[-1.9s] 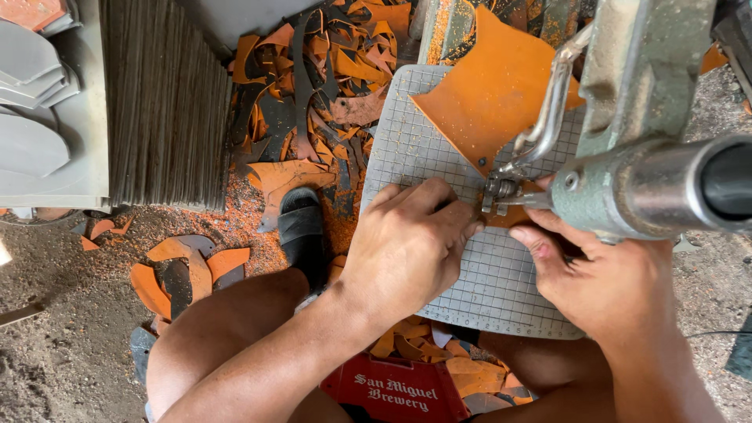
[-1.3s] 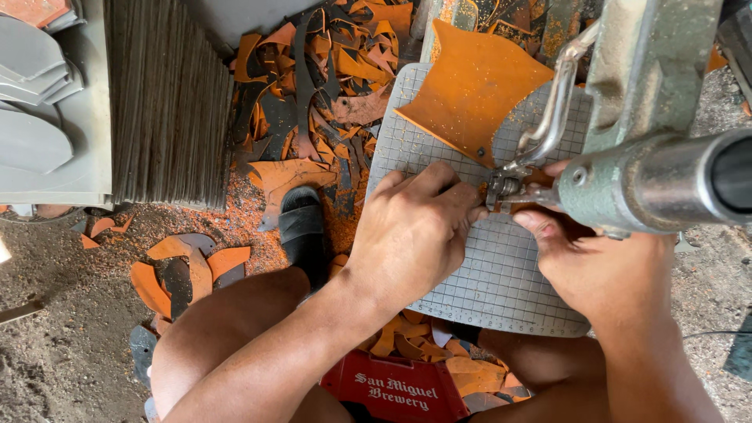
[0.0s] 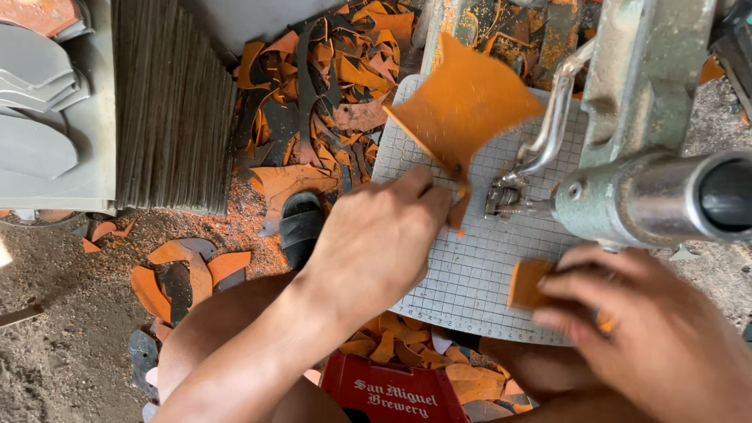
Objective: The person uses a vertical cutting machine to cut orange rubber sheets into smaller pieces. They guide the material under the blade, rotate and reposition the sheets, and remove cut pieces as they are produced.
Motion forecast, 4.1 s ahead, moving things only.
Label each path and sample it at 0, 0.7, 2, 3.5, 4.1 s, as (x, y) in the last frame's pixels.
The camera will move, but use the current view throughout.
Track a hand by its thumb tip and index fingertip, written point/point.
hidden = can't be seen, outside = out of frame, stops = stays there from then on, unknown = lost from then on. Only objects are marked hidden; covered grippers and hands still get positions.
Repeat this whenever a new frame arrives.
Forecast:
orange rubber piece: (464, 106) (459, 187) (454, 180) (455, 203) (460, 222)
left hand: (413, 223)/(432, 213) (426, 266)/(426, 218) (405, 224)/(415, 201) (426, 265)/(427, 222) (449, 283)/(445, 229)
right hand: (542, 318)/(549, 285) (498, 253)/(512, 233) (512, 234)/(516, 214) (531, 219)/(534, 208) (534, 205)/(543, 198)

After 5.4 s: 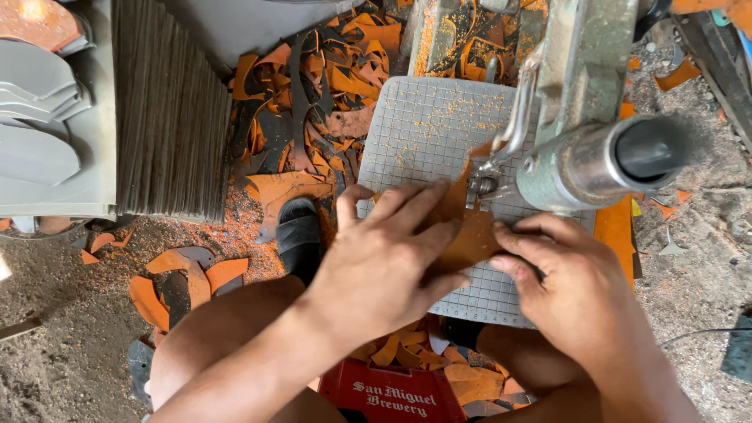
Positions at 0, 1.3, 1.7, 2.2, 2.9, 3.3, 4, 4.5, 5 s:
orange rubber piece: (468, 229) (480, 244) (480, 241) (480, 234) (480, 219) (479, 205) (472, 180) (465, 166) (455, 169)
left hand: (458, 278)/(444, 226) (434, 292)/(425, 272) (428, 280)/(422, 264) (439, 271)/(427, 249) (451, 259)/(436, 227) (455, 250)/(434, 222) (459, 237)/(440, 206) (461, 235)/(438, 212) (412, 226)/(437, 193)
right hand: (503, 261)/(498, 229) (518, 320)/(505, 287) (513, 311)/(501, 278) (516, 295)/(506, 262) (524, 269)/(520, 237) (516, 247)/(525, 219) (517, 225)/(545, 206) (527, 205)/(558, 181) (530, 177)/(556, 155)

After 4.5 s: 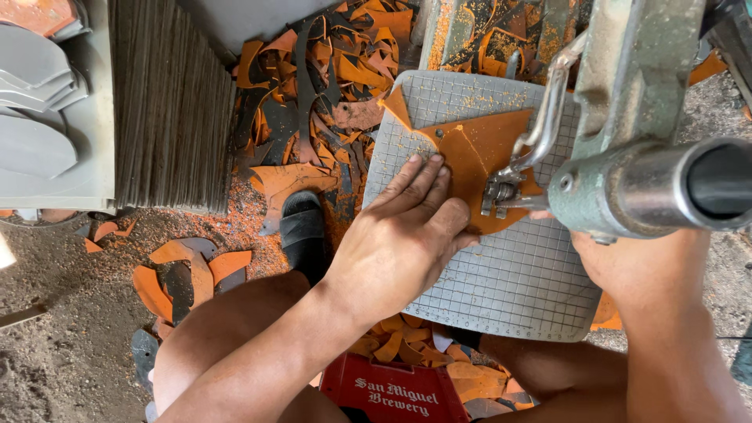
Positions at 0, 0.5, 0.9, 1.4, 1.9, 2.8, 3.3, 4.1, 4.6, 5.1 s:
orange rubber piece: (482, 162) (470, 164) (467, 160) (461, 156) (461, 154) (476, 224) (480, 220) (479, 213) (477, 202) (477, 189)
left hand: (475, 238)/(452, 213) (422, 226)/(450, 192) (426, 219)/(447, 190) (425, 214)/(440, 185) (430, 212)/(438, 194) (440, 255)/(455, 227) (449, 257)/(463, 228) (459, 241)/(472, 216) (455, 238)/(471, 219) (462, 224)/(476, 201)
right hand: (547, 205)/(583, 181) (552, 175)/(582, 151) (553, 160)/(585, 134) (577, 133)/(599, 107) (595, 130)/(609, 101) (509, 265)/(509, 244) (515, 260)/(517, 242) (517, 248)/(523, 229) (517, 238)/(528, 220) (523, 226)/(533, 209)

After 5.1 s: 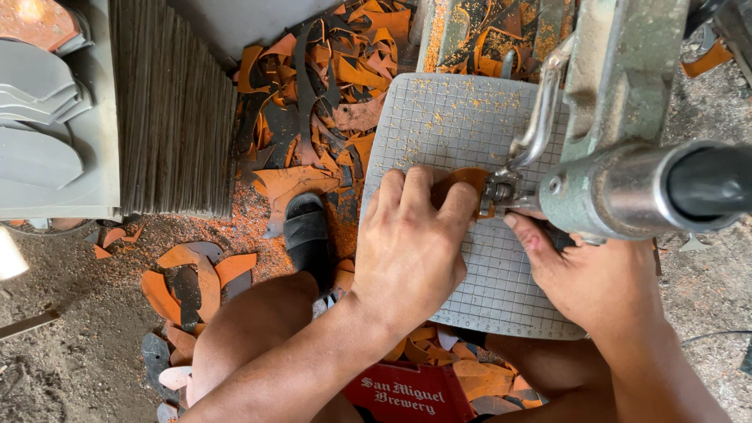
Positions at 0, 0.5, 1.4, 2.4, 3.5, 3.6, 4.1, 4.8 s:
orange rubber piece: (468, 188) (467, 176) (439, 326) hidden hidden hidden hidden hidden
large red-orange rubber sheet with traced outlines: hidden hidden hidden (608, 217) (538, 337) (509, 320) (475, 299) (487, 297)
left hand: (454, 223)/(466, 199) (452, 216)/(467, 194) (411, 342)/(417, 324) (428, 317)/(404, 293) outside (422, 414)/(435, 377) (393, 400)/(384, 353) (410, 396)/(404, 351)
right hand: (514, 224)/(523, 207) (518, 213)/(529, 204) (574, 136)/(580, 122) (577, 246)/(567, 254) outside/(672, 395) outside/(653, 395) outside/(635, 377) outside/(643, 379)

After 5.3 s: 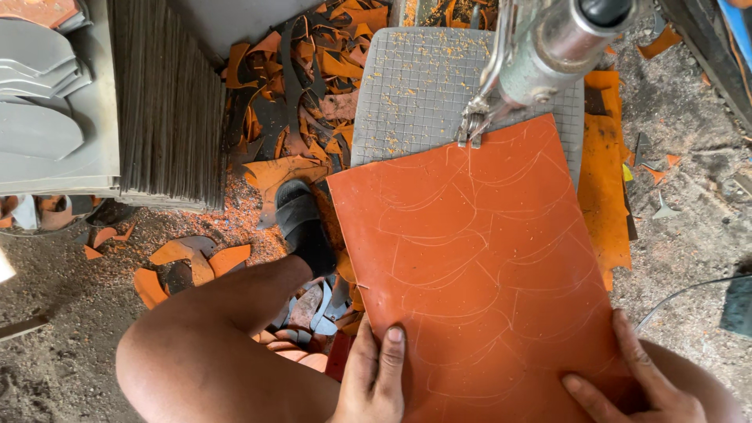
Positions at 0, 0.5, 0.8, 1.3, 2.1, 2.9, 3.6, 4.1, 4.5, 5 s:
large red-orange rubber sheet with traced outlines: (476, 273) (473, 276) (474, 276) (484, 280) (475, 272) (463, 265) (466, 259) (456, 254) (458, 249) (462, 243)
left hand: (394, 329)/(391, 302) (387, 320)/(379, 297) (388, 313)/(383, 287) (404, 313)/(392, 288) (386, 284)/(388, 260) (372, 327)/(354, 304) (371, 304)/(355, 290) (357, 286)/(359, 263) (354, 276)/(359, 263) (355, 262)/(358, 245)
right hand: (576, 382)/(616, 318) (573, 368)/(612, 312) (577, 368)/(611, 316) (603, 355)/(634, 305) (581, 344)/(614, 290) (565, 332)/(587, 292) (560, 317)/(583, 287) (544, 315)/(570, 285) (542, 314)/(571, 283) (546, 303)/(574, 272)

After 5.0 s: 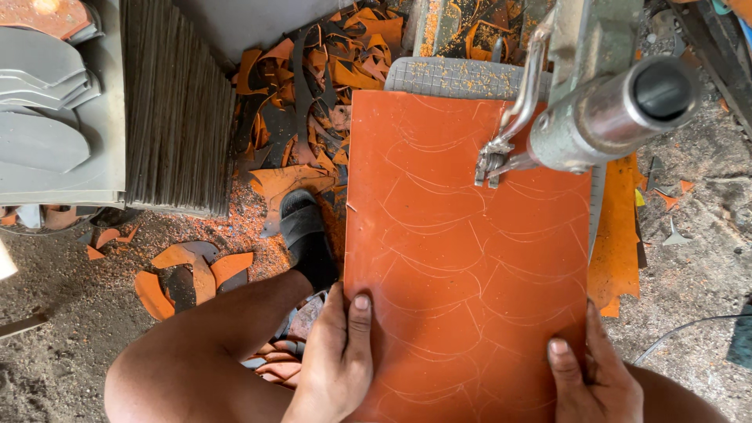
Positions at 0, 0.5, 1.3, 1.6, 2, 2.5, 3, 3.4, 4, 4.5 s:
large red-orange rubber sheet with traced outlines: (468, 258) (462, 253) (468, 248) (468, 245) (476, 241) (468, 234) (462, 220) (463, 215) (461, 201) (461, 192)
left hand: (363, 296)/(365, 273) (356, 281)/(361, 270) (374, 266)/(340, 215) (370, 250)/(340, 200) (378, 254)/(341, 204) (368, 220)/(340, 173) (462, 349)/(413, 257) (424, 367)/(441, 299) (416, 352)/(438, 280) (423, 343)/(440, 268)
right hand: (557, 342)/(586, 308) (552, 329)/(584, 291) (571, 308)/(598, 263) (567, 307)/(594, 263) (578, 294)/(601, 247) (567, 288)/(594, 243) (514, 324)/(557, 263) (512, 337)/(532, 301) (503, 322)/(523, 288) (501, 315)/(519, 280)

